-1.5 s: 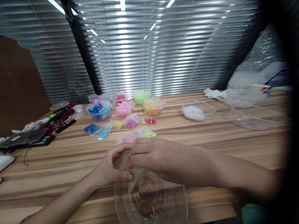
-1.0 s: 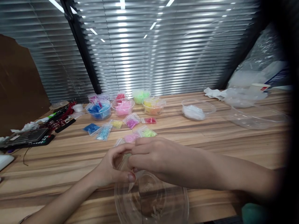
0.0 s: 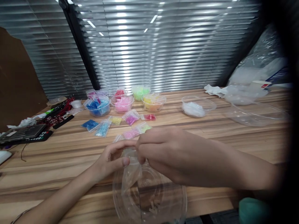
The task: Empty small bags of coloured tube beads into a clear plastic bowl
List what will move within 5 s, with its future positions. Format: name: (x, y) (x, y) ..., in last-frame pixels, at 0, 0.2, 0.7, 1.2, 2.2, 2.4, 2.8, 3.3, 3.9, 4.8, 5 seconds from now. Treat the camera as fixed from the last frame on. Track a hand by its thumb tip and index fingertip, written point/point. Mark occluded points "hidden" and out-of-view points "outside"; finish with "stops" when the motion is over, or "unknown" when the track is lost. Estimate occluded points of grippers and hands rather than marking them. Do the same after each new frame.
small clear zip bag: (131, 167) (134, 165) (135, 165) (137, 165) (137, 165) (138, 163) (138, 164) (137, 164) (135, 165) stops
left hand: (129, 160)/(139, 145) (132, 164)/(142, 147) (136, 167)/(144, 148) (136, 168)/(145, 148) (140, 170)/(147, 152) (139, 169)/(147, 152) (139, 170)/(147, 152) (138, 173)/(147, 153) (137, 180)/(144, 154) (138, 181)/(145, 152) (136, 181)/(141, 150)

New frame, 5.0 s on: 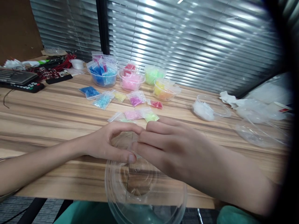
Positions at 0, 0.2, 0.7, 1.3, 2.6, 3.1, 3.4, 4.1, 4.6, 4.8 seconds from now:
small clear zip bag: (134, 147) (134, 148) (133, 148) (133, 149) (139, 149) stops
left hand: (131, 162)/(146, 133) (130, 164)/(146, 135) (131, 165)/(147, 136) (131, 162)/(148, 136) (135, 166)/(154, 140) (136, 164)/(153, 140) (137, 164)/(153, 141) (138, 164)/(153, 142) (137, 166)/(153, 142) (134, 164)/(152, 141)
right hand: (146, 146)/(134, 149) (142, 146)/(138, 154) (140, 147)/(135, 152) unknown

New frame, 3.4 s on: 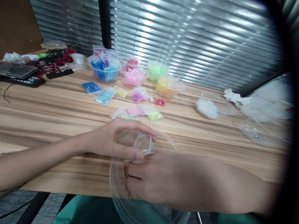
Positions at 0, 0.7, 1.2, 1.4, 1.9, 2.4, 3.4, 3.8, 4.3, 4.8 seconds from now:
small clear zip bag: (144, 146) (143, 145) (144, 147) (142, 147) (134, 143) (135, 141) (135, 141) (135, 141) (134, 141) (133, 145)
left hand: (141, 160)/(158, 137) (142, 160)/(158, 138) (141, 163)/(158, 139) (139, 160)/(157, 138) (136, 152)/(148, 130) (135, 157)/(143, 131) (138, 157)/(148, 133) (139, 156)/(149, 133) (138, 153)/(148, 132) (139, 156)/(149, 136)
right hand: (143, 182)/(135, 184) (144, 191)/(134, 186) unknown

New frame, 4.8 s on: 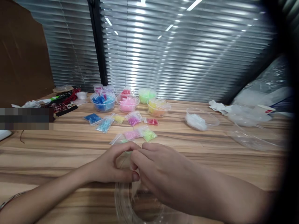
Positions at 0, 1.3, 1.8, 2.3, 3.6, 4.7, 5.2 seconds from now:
small clear zip bag: (131, 168) (128, 163) (127, 155) (125, 145) (133, 147) (137, 146) (148, 142)
large clear plastic bowl: (152, 197) hidden (143, 155) (132, 147) (145, 158) (152, 160) (150, 159)
left hand: (137, 179)/(144, 157) (129, 168)/(134, 146) (129, 163)/(134, 144) (127, 142)/(128, 133) (132, 146)/(132, 132) (131, 146)/(134, 138) (148, 149)/(151, 146)
right hand: (145, 173)/(134, 170) (133, 171)/(131, 163) unknown

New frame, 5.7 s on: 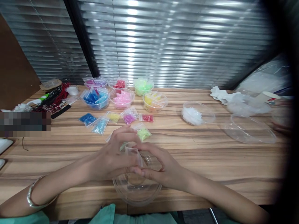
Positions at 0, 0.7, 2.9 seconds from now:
small clear zip bag: (134, 159) (131, 175) (135, 195)
left hand: (139, 171)/(139, 167) (126, 182)/(138, 184) (130, 204)/(135, 202)
right hand: (138, 176)/(134, 148) (127, 193)/(119, 161) (133, 213)/(117, 181)

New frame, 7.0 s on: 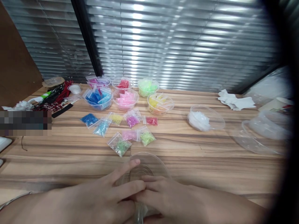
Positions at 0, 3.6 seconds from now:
small clear zip bag: (141, 213) (151, 198)
left hand: (126, 223)/(136, 216) (125, 213)/(145, 216)
right hand: outside/(115, 199) (141, 221)/(126, 192)

